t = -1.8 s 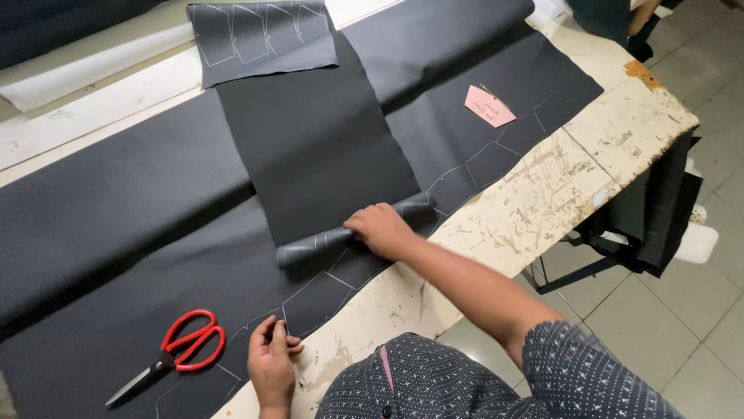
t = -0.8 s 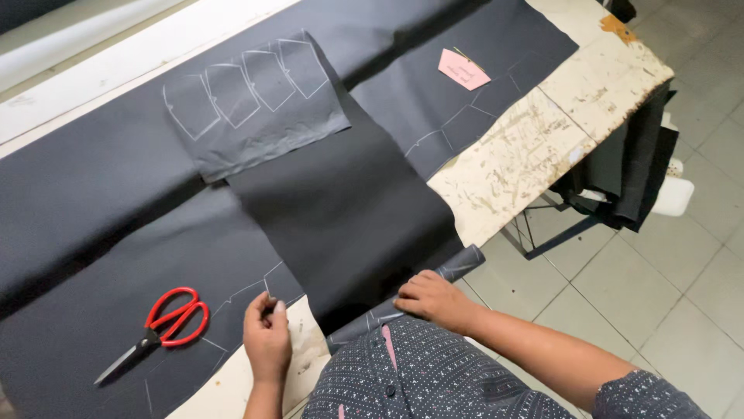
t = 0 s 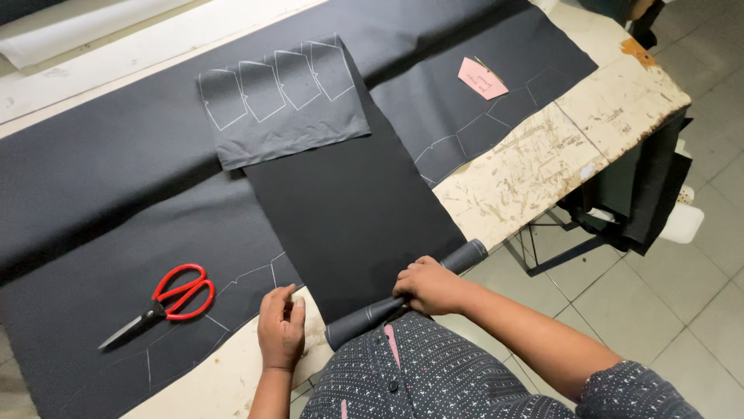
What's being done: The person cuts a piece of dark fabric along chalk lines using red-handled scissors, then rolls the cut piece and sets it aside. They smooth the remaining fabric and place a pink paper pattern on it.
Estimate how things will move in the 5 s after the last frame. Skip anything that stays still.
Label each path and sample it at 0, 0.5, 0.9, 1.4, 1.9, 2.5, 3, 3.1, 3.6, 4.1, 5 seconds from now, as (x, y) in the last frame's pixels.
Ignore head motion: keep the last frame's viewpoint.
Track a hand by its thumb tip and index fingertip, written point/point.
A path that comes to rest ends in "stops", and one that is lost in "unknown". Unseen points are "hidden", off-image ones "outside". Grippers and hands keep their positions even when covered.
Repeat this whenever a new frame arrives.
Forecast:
narrow dark fabric strip with chalk outlines: (331, 192) (328, 182) (321, 173) (334, 199) (336, 188) (352, 211) (354, 205) (359, 209) (340, 149) (337, 162) (335, 177)
left hand: (300, 300)/(295, 288) (293, 301)/(289, 291) (288, 301)/(285, 291) (286, 298)/(284, 290) (283, 292)/(283, 284) (336, 310)/(323, 289) (342, 309)/(326, 285) (341, 310)/(325, 286) (337, 308)/(321, 289) (299, 299)/(298, 285) (306, 303)/(295, 288)
right hand: (410, 302)/(397, 293) (398, 285)/(385, 261) (384, 261)/(373, 245) (395, 276)/(389, 259) (392, 269)/(383, 261) (389, 248)/(385, 236) (383, 213)/(375, 207) (376, 187)/(370, 182) (393, 250)/(376, 238) (400, 290)/(381, 274) (393, 292)/(372, 281)

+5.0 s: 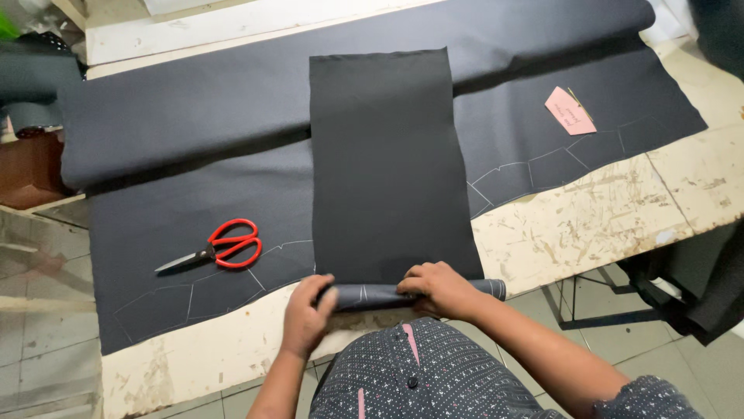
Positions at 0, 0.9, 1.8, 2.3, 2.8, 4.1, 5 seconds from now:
narrow dark fabric strip with chalk outlines: (389, 184) (383, 188) (382, 149) (395, 207) (395, 187) (418, 250) (437, 252)
left hand: (333, 293)/(326, 277) (342, 328)/(328, 305) (310, 301)/(291, 281) (294, 295)/(288, 287) (283, 294)/(286, 289) (336, 289)/(329, 280) (364, 274)/(359, 254)
right hand: (417, 307)/(399, 291) (478, 290)/(476, 281) (407, 252)/(401, 224) (416, 302)/(407, 288) (409, 263)/(407, 237) (418, 325)/(422, 279) (410, 325)/(437, 294)

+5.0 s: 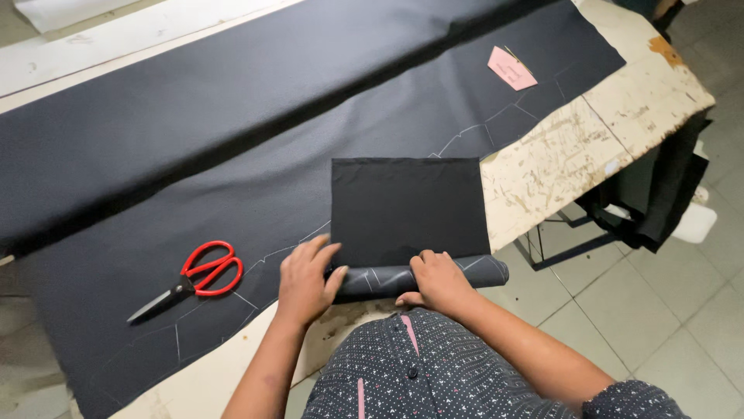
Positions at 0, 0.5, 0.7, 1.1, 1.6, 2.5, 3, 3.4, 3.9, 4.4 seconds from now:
narrow dark fabric strip with chalk outlines: (409, 230) (412, 231) (414, 233) (413, 212) (408, 246) (397, 210) (383, 230) (365, 234) (363, 234) (583, 175)
left hand: (345, 268)/(335, 250) (340, 263)/(340, 240) (339, 269)/(332, 234) (336, 263)/(314, 221) (346, 280)/(349, 258) (343, 272)/(325, 232) (324, 278)/(297, 238) (298, 284)/(269, 245) (273, 274)/(243, 248) (307, 261)/(276, 237)
right hand: (399, 305)/(417, 270) (403, 281)/(412, 256) (407, 277)/(412, 243) (409, 249)/(406, 219) (429, 277)/(412, 254) (393, 242)/(380, 221) (372, 244)/(379, 221) (388, 240)/(373, 212) (397, 268)/(396, 223) (557, 229)/(584, 216)

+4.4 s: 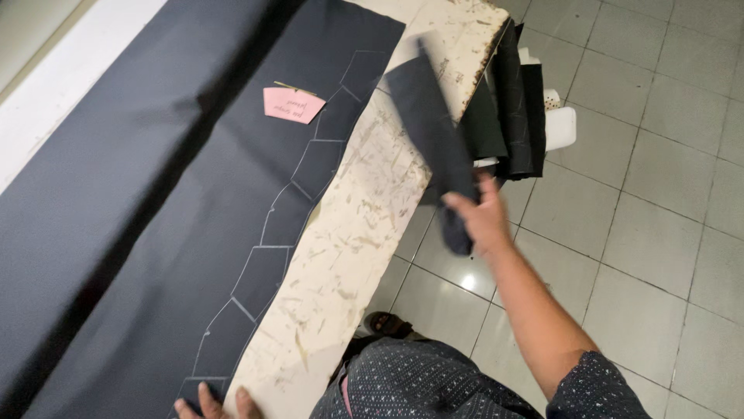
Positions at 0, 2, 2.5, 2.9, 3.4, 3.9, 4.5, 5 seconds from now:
narrow dark fabric strip with chalk outlines: (436, 140) (528, 99) (528, 90) (524, 74) (513, 90) stops
right hand: (446, 199)/(465, 171) (487, 147)/(517, 98) (500, 138)/(498, 105) (495, 125)/(519, 95) (362, 216)/(354, 193) (356, 219)/(348, 193) (357, 213)/(349, 190) (360, 210)/(353, 189)

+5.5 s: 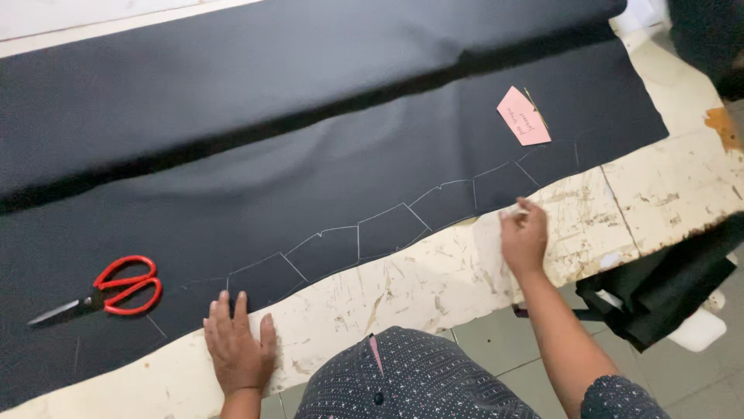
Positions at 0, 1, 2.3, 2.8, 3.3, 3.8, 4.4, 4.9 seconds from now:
large dark fabric sheet: (296, 145) (313, 159) (315, 186) (340, 175) stops
pink paper pattern: (523, 116) (523, 116) (523, 116) (523, 116) (523, 116) (523, 116) (551, 179) (548, 180)
thin gold marking pen: (536, 108) (536, 108) (536, 108) (536, 108) (536, 108) (536, 108) (560, 161) (541, 159)
left hand: (265, 318)/(238, 296) (194, 327)/(189, 340) (214, 359)/(152, 382) (251, 336)/(228, 316) (327, 341)/(314, 313) (312, 333)/(302, 320) (315, 335)/(300, 325) (316, 337)/(303, 327)
right hand: (507, 212)/(522, 200) (592, 169)/(603, 177) (438, 273)/(439, 261) (417, 322)/(418, 311) (420, 328)/(419, 303) (484, 279)/(494, 253) (570, 176)/(569, 159) (562, 155)/(555, 151)

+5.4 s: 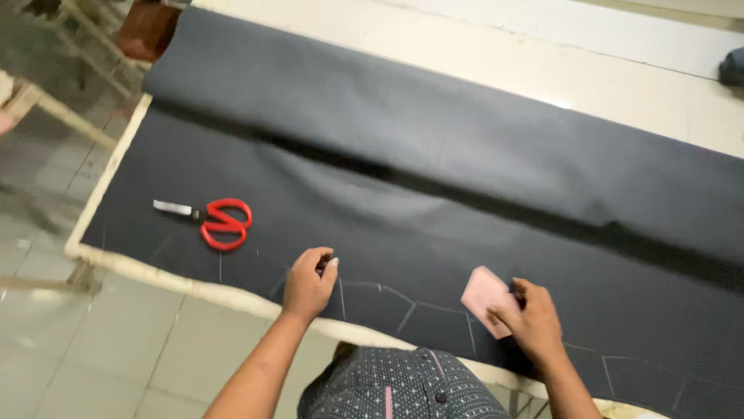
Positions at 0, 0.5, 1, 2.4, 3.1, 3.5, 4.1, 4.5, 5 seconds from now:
large dark fabric sheet: (418, 209) (414, 209) (434, 196) (429, 215) (463, 205) (480, 159) (465, 147) (458, 144) (452, 200)
pink paper pattern: (488, 300) (488, 319) stops
thin gold marking pen: (621, 282) (601, 268) (686, 189) hidden hidden hidden hidden hidden hidden
left hand: (331, 260)/(327, 252) (299, 131)/(298, 147) (302, 44)/(299, 48) (340, 278)/(335, 243) (293, 120)/(302, 128) (361, 63)/(328, 56) (384, 78)/(346, 66) (353, 147)/(337, 116) (344, 275)/(329, 244)
right hand: (504, 303)/(529, 283) (639, 206)/(624, 226) (730, 105)/(716, 119) (546, 294)/(568, 274) outside/(725, 168) (743, 44)/(715, 76) (641, 57)/(663, 94) (588, 183)/(615, 167) (729, 323)/outside

